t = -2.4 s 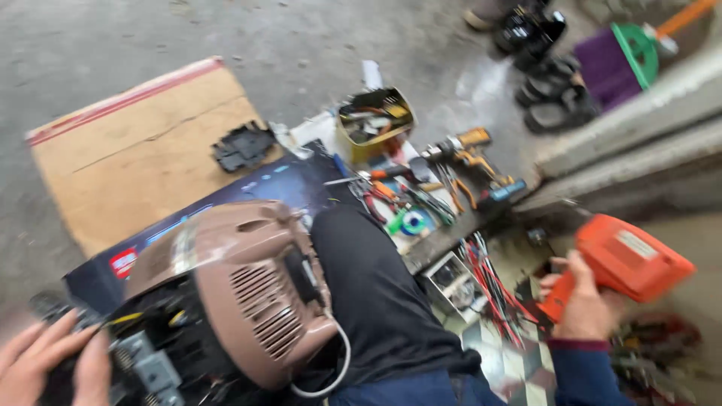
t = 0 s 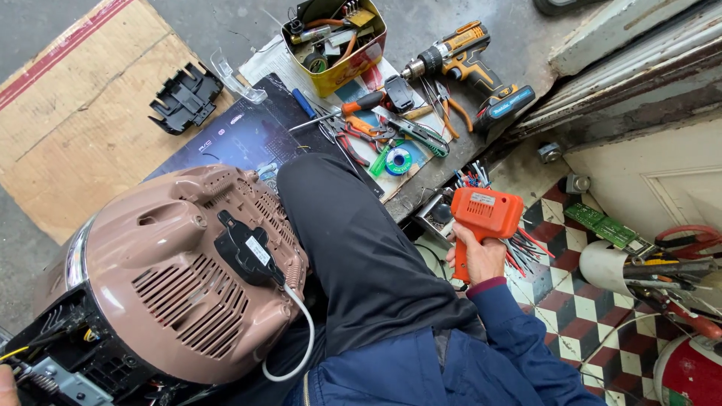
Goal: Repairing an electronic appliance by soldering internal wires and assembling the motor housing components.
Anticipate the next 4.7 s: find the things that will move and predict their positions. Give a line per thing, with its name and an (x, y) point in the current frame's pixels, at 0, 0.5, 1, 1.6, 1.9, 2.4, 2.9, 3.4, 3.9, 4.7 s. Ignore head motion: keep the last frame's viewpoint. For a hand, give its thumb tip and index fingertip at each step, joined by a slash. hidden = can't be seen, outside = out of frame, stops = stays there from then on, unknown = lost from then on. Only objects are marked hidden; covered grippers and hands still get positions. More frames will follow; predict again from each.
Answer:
orange soldering gun: (484, 217) (487, 219) (483, 216) (185, 313) (101, 348) (96, 351) (85, 363) (103, 347) (99, 356) (147, 312)
rose-brown rice cooker: hidden hidden (121, 327) outside outside outside outside outside outside outside
right hand: (453, 223)/(450, 235) (456, 225)/(453, 240) (446, 234)/(445, 241) (152, 393)/(163, 371) outside outside outside outside outside (111, 398)/(116, 322)

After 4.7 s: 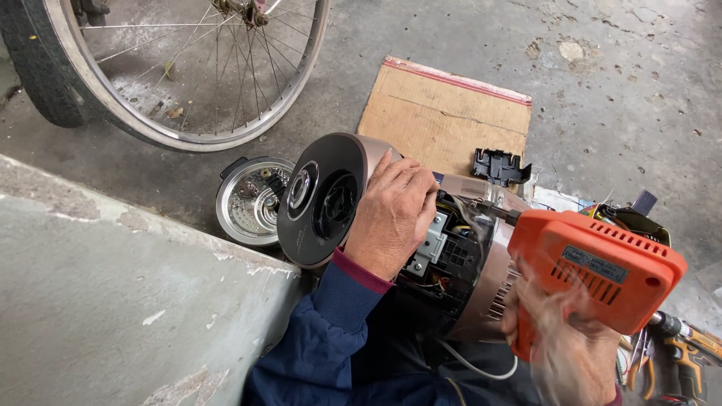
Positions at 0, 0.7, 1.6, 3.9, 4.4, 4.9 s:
orange soldering gun: (590, 274) (587, 272) (623, 280) outside hidden hidden
rose-brown rice cooker: (413, 232) (413, 233) (421, 226) (430, 236) (464, 246) (431, 234)
left hand: (430, 192)/(431, 191) (430, 192)/(431, 191) (430, 187)/(434, 187) (381, 190)/(383, 182) (442, 197)/(446, 196) (431, 197)/(431, 189)
right hand: (525, 280)/(536, 252) (520, 279)/(521, 276) (555, 279)/(545, 265) outside (520, 260)/(531, 236) (450, 208)/(456, 204)

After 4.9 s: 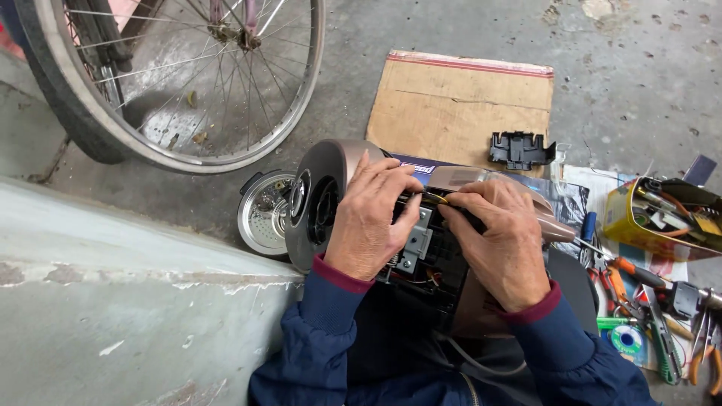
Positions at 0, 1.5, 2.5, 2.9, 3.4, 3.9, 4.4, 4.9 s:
rose-brown rice cooker: (423, 235) (423, 233) (430, 234) (434, 235) (437, 239) (441, 244) (439, 244) (435, 242)
left hand: (420, 196)/(418, 188) (407, 202)/(417, 196) (420, 213)/(420, 208) (432, 200)/(431, 183) (456, 221)/(445, 215) (449, 220)/(441, 224) (441, 228)/(442, 233) (422, 226)/(425, 238)
right hand: (441, 206)/(447, 201) (437, 219)/(438, 212) (440, 217)/(438, 212) (445, 211)/(445, 202) (452, 223)/(450, 210) (455, 235)/(452, 224) (462, 242)/(461, 241) (467, 241)/(462, 239)

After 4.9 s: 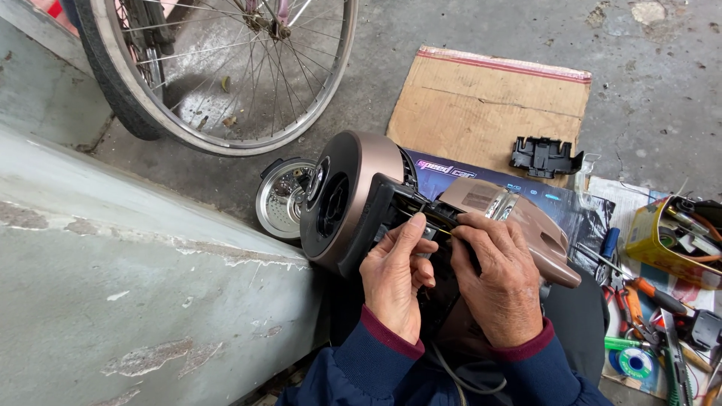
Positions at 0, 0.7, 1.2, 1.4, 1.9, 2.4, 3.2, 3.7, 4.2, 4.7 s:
rose-brown rice cooker: (429, 235) (425, 228) (424, 228) (433, 231) (432, 233) (430, 232) (431, 234) (434, 234) (436, 235) (473, 231)
left hand: (417, 218)/(421, 230) (414, 214)/(416, 226) (403, 204)/(409, 185) (421, 212)/(422, 197) (437, 211)/(436, 206) (438, 213)/(436, 209) (447, 213)/(446, 210) (446, 213)/(444, 209) (446, 214)/(445, 209) (453, 215)/(457, 204)
right hand: (459, 236)/(454, 234) (437, 234)/(434, 212) (444, 219)/(441, 214) (454, 219)/(453, 211) (458, 222)/(461, 198) (451, 216)/(452, 210) (460, 223)/(463, 210) (469, 223)/(473, 220) (470, 224)/(473, 223) (478, 217)/(475, 216)

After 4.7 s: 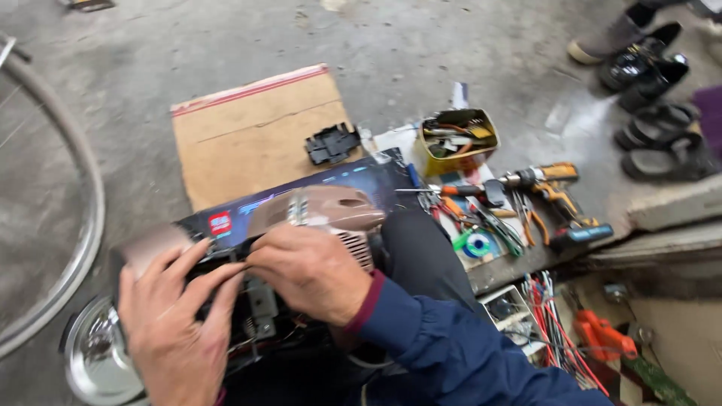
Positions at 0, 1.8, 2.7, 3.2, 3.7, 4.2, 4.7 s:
rose-brown rice cooker: (259, 276) (269, 278) (268, 285) (258, 299) (262, 302) (240, 315) (235, 316)
green lighter: (463, 238) (463, 238) (474, 213) (360, 271) (358, 273) (348, 280) (332, 268)
left hand: (238, 272)/(233, 262) (184, 317)/(191, 301) (267, 268)/(260, 265) (256, 262)/(253, 262) (278, 252)/(274, 256) (279, 263)/(275, 265) (274, 266)/(271, 276)
right hand: (245, 267)/(247, 265) (442, 251)/(443, 247) (477, 217)/(479, 205) (351, 261)/(338, 249) (355, 237)/(316, 253) (330, 239)/(329, 296) (326, 241)/(328, 260)

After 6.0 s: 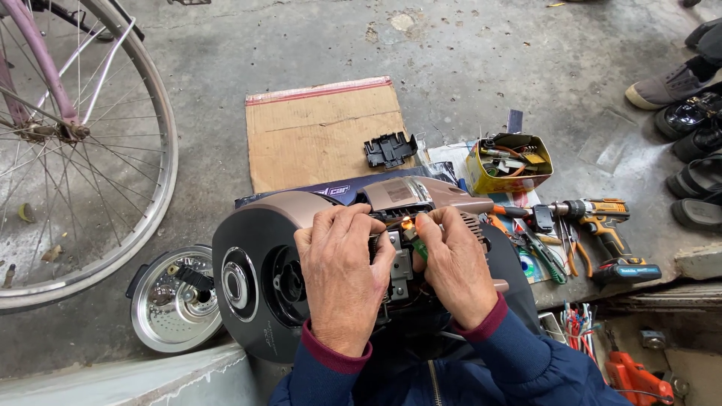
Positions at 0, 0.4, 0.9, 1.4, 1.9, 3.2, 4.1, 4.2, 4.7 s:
rose-brown rice cooker: (355, 262) (351, 262) (346, 265) (334, 268) (336, 269) (394, 259) (404, 208) (403, 205) (402, 199)
green lighter: (416, 242) (410, 243) (397, 243) (393, 242) (394, 243) (430, 179) (474, 186) (475, 181) (465, 161)
left hand: (382, 234)/(379, 232) (380, 231)/(379, 232) (368, 245)/(363, 220) (316, 231)/(338, 205) (320, 233)/(341, 209) (364, 266)/(335, 219) (403, 179)/(424, 126) (407, 169)/(427, 122) (410, 155)/(431, 114)
right hand: (420, 218)/(419, 233) (414, 217)/(414, 231) (401, 219)/(405, 233) (398, 219)/(405, 230) (395, 218)/(406, 229) (404, 162)/(418, 181) (458, 174)/(468, 191) (461, 168)/(470, 185) (457, 160)/(461, 171)

